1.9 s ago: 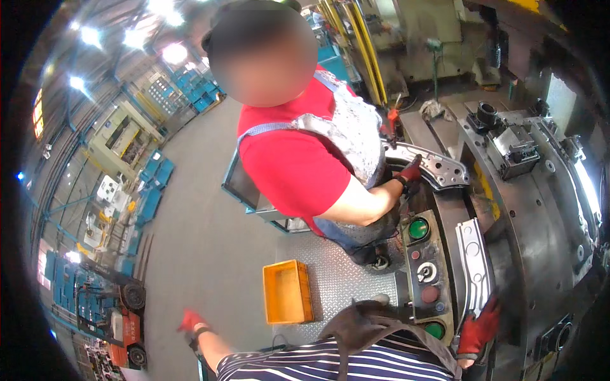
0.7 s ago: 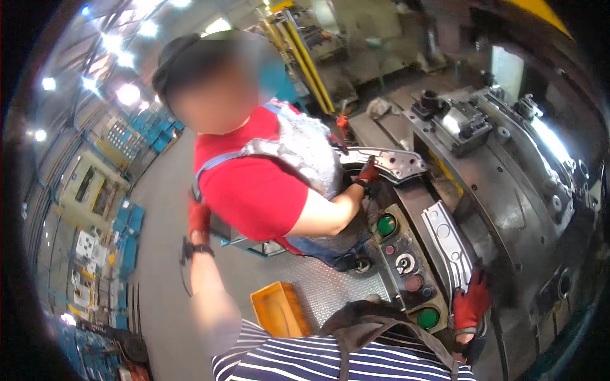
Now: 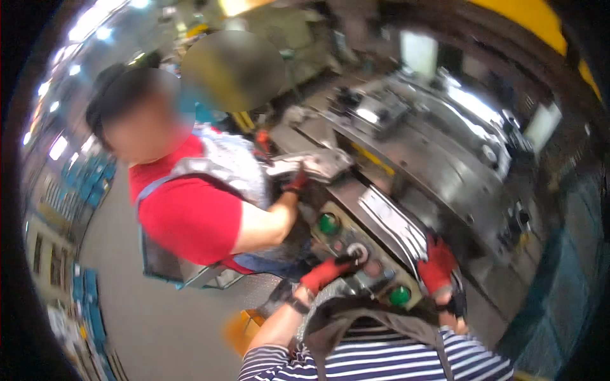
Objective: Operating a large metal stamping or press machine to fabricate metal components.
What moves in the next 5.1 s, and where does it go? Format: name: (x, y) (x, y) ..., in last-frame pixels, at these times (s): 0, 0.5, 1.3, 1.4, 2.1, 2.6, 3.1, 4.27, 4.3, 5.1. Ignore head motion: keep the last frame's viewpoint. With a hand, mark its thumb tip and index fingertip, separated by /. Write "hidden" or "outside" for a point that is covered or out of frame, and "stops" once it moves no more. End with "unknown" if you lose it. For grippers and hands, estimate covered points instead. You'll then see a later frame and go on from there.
stack of stamped metal panels: (410, 238) (412, 248) (414, 243) (417, 241) (409, 242) (406, 243) (436, 277) (407, 243) (406, 243) (396, 240)
left hand: (352, 266)/(355, 259) (415, 249)/(423, 258) (420, 249)/(427, 254) (418, 242)/(428, 248) (409, 245)/(416, 250) (407, 242)/(416, 249) (435, 288)/(452, 272) (399, 267)/(409, 252) (401, 267)/(409, 252) (398, 278)/(402, 265)
right hand: (421, 261)/(431, 234) (431, 269)/(447, 249) (459, 282)/(453, 274) (465, 283)/(459, 274) (463, 281)/(459, 270) (459, 283)/(454, 274) (464, 282)/(465, 279) (424, 264)/(443, 246) (419, 262)/(438, 243) (395, 250)/(412, 227)

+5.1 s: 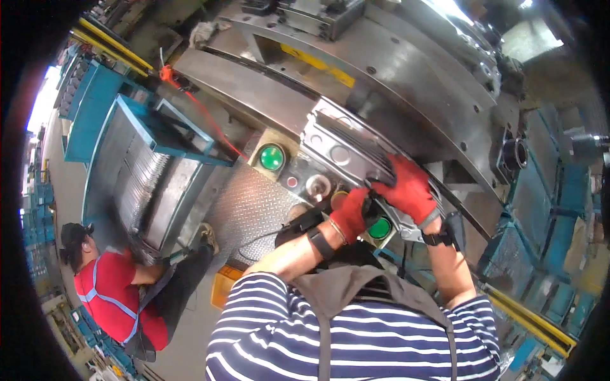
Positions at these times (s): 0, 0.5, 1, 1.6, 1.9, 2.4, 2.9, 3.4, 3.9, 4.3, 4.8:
stack of stamped metal panels: (367, 164) (371, 166) (380, 135) (383, 146) stops
long thin oil brush: hidden hidden hidden hidden hidden hidden (500, 184) (500, 184) (512, 185) (516, 193) (523, 189)
left hand: (380, 215)/(381, 197) (374, 212)/(379, 199) (380, 146)/(376, 146) (379, 173)/(382, 168) (343, 171)/(345, 166) (293, 174)/(298, 173) (301, 165)/(306, 168) (316, 182)/(324, 181) (277, 192)/(282, 191) (284, 187)/(290, 185) (263, 191)/(269, 188)
right hand: (374, 186)/(390, 152) (381, 186)/(388, 151) (387, 152)/(391, 126) (432, 67)/(456, 50) (406, 28)/(418, 8) (376, 14)/outside (409, 131)/(430, 104) (494, 215)/(510, 220) (514, 185)/(518, 183) (524, 200)/(520, 194) (533, 214)/(531, 205)

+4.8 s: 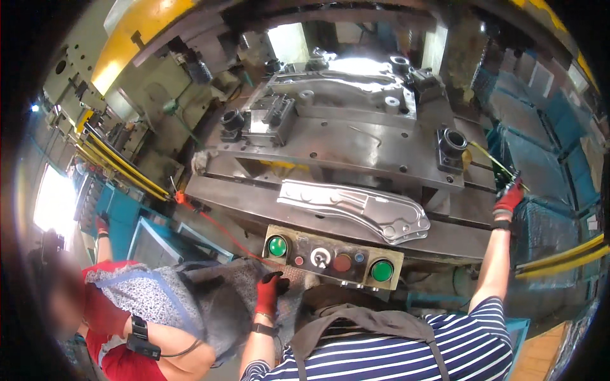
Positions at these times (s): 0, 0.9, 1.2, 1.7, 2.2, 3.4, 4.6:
long thin oil brush: (498, 164) (300, 93) (294, 94) (295, 94) (298, 92) (304, 90) (472, 172)
left hand: (277, 276)/(282, 273) (267, 274)/(270, 272) (265, 275)/(269, 271) (267, 272)/(269, 269) (268, 275)/(269, 270) (263, 266)/(267, 264) (273, 119)/(273, 99)
right hand: (518, 174)/(512, 169) (306, 104)/(301, 90) (301, 108)/(297, 95) (300, 106)/(297, 93) (302, 104)/(298, 92) (309, 102)/(304, 87) (470, 172)/(471, 169)

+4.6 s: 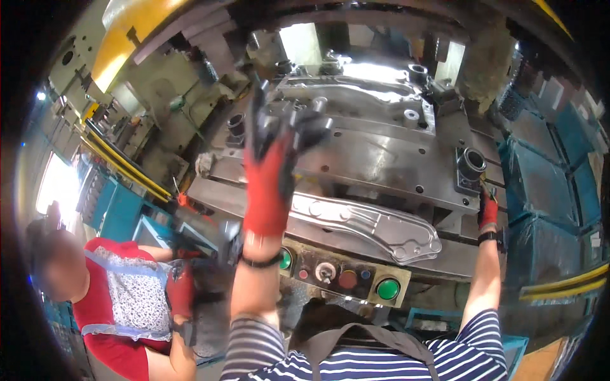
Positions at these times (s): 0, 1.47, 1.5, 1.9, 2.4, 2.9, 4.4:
left hand: (280, 133)/(281, 107) (330, 153)/(328, 137) (336, 159)/(340, 149) (300, 237)/(302, 237) (254, 238)/(258, 237) (262, 227)/(262, 224) (260, 255)/(262, 256)
right hand: (483, 187)/(483, 183) (407, 257)/(415, 238) (404, 260)/(411, 242) (407, 266)/(420, 247) (375, 238)/(378, 201) (377, 238)/(381, 201) (383, 109)/(384, 76)

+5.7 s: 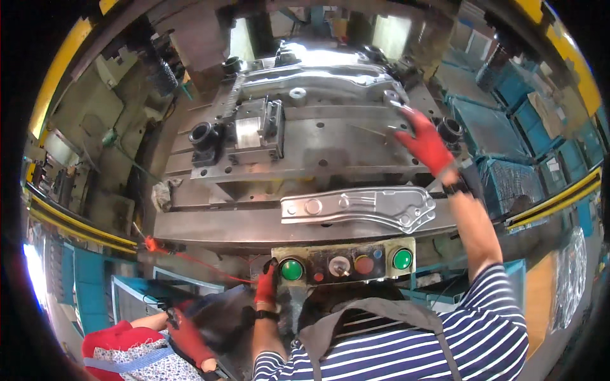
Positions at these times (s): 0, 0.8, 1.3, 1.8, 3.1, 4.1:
curved stamped metal panel: hidden hidden hidden hidden (361, 205) (412, 121)
left hand: (273, 264)/(272, 262) (290, 271)/(283, 255) (289, 273)/(279, 256) (289, 270)/(279, 255) (282, 271)/(267, 256) (439, 188)/(415, 141)
right hand: (399, 132)/(400, 108) (401, 255)/(405, 241) (401, 255)/(405, 242) (399, 254)/(405, 241) (364, 224)/(352, 191) (422, 115)/(410, 116)

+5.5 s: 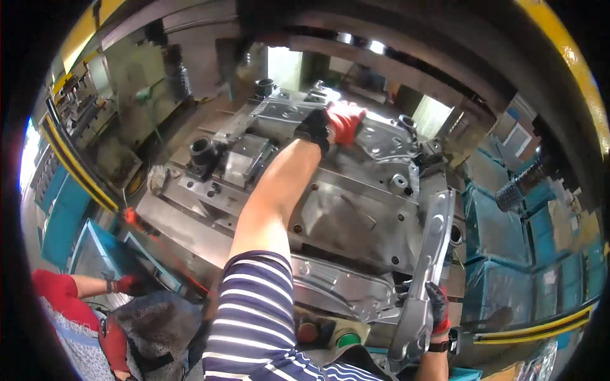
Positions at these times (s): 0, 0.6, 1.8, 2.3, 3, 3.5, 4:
curved stamped metal panel: (338, 126) (243, 197) (202, 235) stops
curved stamped metal panel: (427, 276) (406, 301) (411, 292) (391, 198) (336, 130) (344, 135) (344, 135)
left hand: (346, 141)/(361, 111) (278, 206)/(303, 180) (204, 237)/(213, 216) (205, 243)/(214, 225) (219, 321)/(205, 305) (239, 310)/(235, 294) (237, 306)/(235, 291)
right hand: (435, 290)/(426, 281) (416, 302)/(402, 297) (407, 304)/(407, 292) (385, 243)/(402, 211) (327, 140)/(328, 125) (399, 252)/(418, 225) (351, 334)/(364, 329)

